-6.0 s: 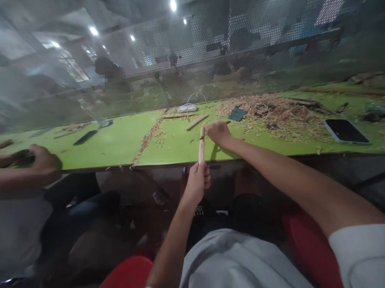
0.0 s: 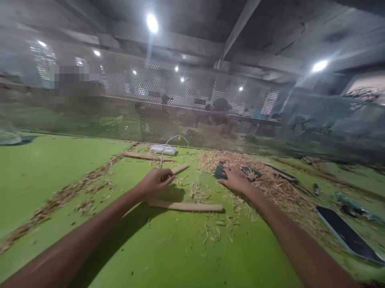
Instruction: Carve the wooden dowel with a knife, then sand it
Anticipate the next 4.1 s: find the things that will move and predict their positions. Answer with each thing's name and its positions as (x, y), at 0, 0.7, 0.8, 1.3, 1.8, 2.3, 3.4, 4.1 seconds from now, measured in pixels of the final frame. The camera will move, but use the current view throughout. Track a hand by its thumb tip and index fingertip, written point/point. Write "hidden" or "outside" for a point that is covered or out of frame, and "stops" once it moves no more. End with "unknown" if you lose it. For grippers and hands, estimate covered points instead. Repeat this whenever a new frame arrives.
long pale wooden dowel: (186, 206) (186, 206) (186, 206) (175, 203) (188, 199) (180, 192) (170, 197) (172, 198)
thin dark carving knife: hidden (219, 172) (202, 198) (187, 214) (212, 179) (212, 176) (216, 204) (216, 204)
dark teal sandpaper piece: (221, 172) (210, 170) (196, 184) (186, 191) (201, 180) (205, 172) (184, 187) (184, 187)
left hand: (175, 177)/(172, 183) (174, 183)/(172, 188) (175, 184)/(172, 189) (177, 184)/(174, 188) (178, 182)/(178, 181) (171, 181)/(169, 184) (171, 183)/(165, 187) (170, 177)/(167, 182)
right hand: (219, 180)/(224, 173) (214, 166)/(210, 167) (201, 179)/(198, 182) (189, 194)/(186, 197) (208, 171)/(206, 172) (210, 174)/(207, 176) (190, 196)/(181, 195) (184, 194)/(180, 197)

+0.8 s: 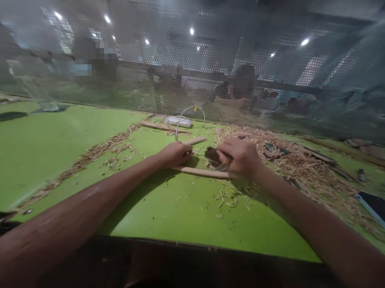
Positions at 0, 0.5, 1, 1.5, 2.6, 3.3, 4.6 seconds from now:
long pale wooden dowel: (202, 172) (192, 170) (205, 168) (197, 161) (187, 164) (189, 166) (193, 165)
thin dark carving knife: (221, 166) (206, 179) (235, 147) (234, 146) (241, 172) stops
dark teal sandpaper piece: (214, 155) (203, 161) (219, 151) (224, 143) (201, 157) (201, 157) (208, 162)
left hand: (191, 154)/(188, 159) (194, 154)/(191, 158) (194, 153)/(194, 152) (187, 152)/(186, 155) (188, 153)/(182, 157) (186, 148)/(183, 153) (184, 150)/(184, 151)
right hand: (219, 150)/(215, 154) (206, 164)/(202, 167) (229, 142)/(226, 143) (229, 146)/(226, 148) (206, 166)/(197, 164) (201, 164)/(196, 166) unknown

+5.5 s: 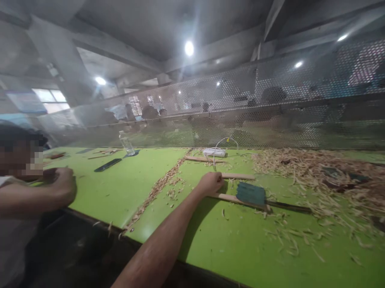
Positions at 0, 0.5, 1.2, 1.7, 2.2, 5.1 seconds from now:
long pale wooden dowel: (235, 200) (236, 199) (229, 197) (231, 197) (229, 197) (226, 198)
dark teal sandpaper piece: (251, 194) (251, 194) (247, 194) (241, 189) (239, 194) (235, 190)

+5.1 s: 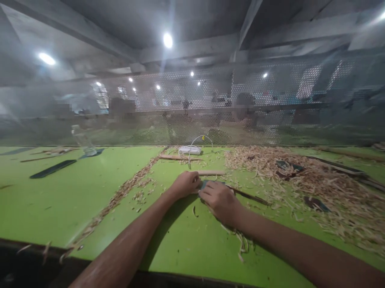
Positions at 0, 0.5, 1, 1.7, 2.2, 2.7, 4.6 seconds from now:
long pale wooden dowel: (200, 194) (199, 193) (199, 190) (209, 191) (203, 190) (204, 189) (206, 186)
dark teal sandpaper piece: (208, 186) (207, 184) (206, 182) (219, 175) (216, 186) (217, 183) (223, 183)
left hand: (199, 179)/(197, 184) (199, 179)/(198, 183) (199, 179)/(198, 183) (196, 178)/(195, 182) (193, 175)/(192, 179) (193, 175)/(192, 180) (187, 170)/(189, 165)

